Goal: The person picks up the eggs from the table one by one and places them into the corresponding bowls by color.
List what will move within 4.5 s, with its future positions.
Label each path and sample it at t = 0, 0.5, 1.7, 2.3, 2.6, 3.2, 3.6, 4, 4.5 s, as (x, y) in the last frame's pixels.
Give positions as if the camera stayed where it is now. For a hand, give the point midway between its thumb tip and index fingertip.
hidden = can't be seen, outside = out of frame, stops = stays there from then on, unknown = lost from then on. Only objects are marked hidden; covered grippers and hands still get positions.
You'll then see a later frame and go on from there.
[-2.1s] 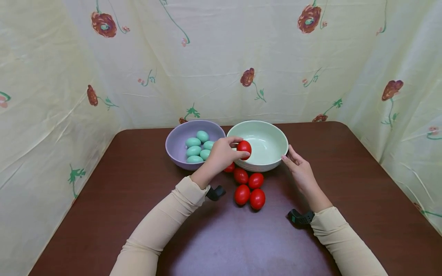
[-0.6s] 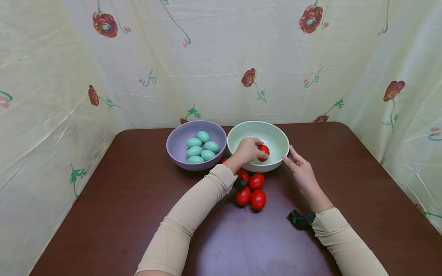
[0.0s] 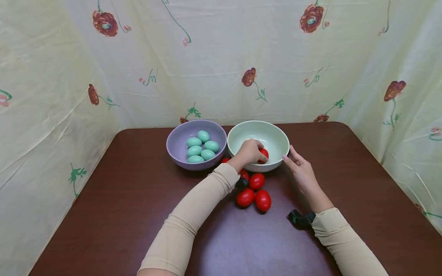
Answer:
red egg: (262, 155) (262, 156) (250, 153) stops
left hand: (265, 154) (265, 156) (254, 162) (254, 183) (254, 188) (253, 193) (252, 195) stops

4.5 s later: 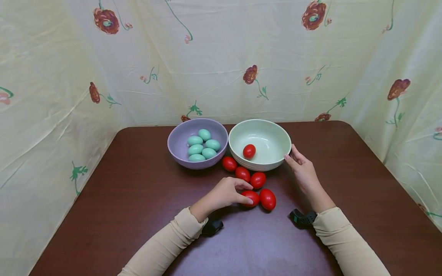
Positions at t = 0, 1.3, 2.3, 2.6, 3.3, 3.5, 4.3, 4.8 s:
red egg: (249, 199) (251, 175) (255, 140) (254, 137) (251, 134) (252, 134) (253, 137) (254, 142)
left hand: (253, 197) (254, 173) (256, 137) (256, 134) (253, 131) (253, 131) (254, 135) (255, 140)

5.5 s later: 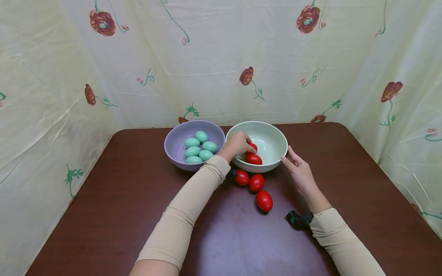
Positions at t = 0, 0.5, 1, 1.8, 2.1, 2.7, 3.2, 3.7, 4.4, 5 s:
red egg: (264, 201) (264, 201) (264, 201) (264, 201) (264, 201) (264, 201) (262, 202) (260, 203) (261, 198) (261, 181)
left hand: (253, 148) (252, 141) (262, 153) (270, 189) (272, 194) (270, 196) (268, 201) (266, 205) (267, 200) (267, 180)

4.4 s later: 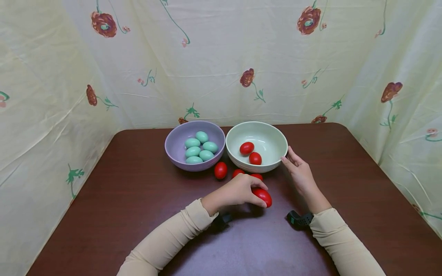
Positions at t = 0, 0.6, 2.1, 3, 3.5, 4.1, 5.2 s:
red egg: (262, 198) (262, 181) (244, 150) (246, 154) (248, 156) (249, 156) (245, 154)
left hand: (267, 200) (267, 181) (248, 150) (249, 155) (250, 157) (251, 154) (232, 161)

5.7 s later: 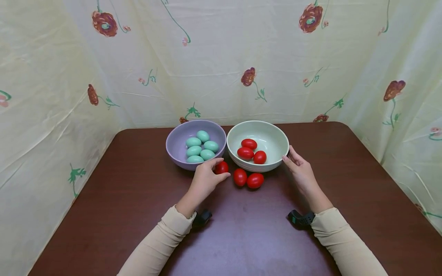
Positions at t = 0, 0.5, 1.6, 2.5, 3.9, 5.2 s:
red egg: (222, 169) (222, 168) (227, 169) (229, 147) (248, 152) (252, 157)
left hand: (226, 167) (226, 169) (228, 168) (230, 147) (252, 151) (255, 157)

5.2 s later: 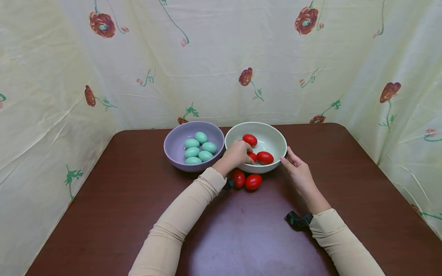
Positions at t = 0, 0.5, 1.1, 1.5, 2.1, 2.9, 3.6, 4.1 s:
left hand: (253, 158) (251, 157) (244, 153) (237, 160) (237, 171) (240, 175) stops

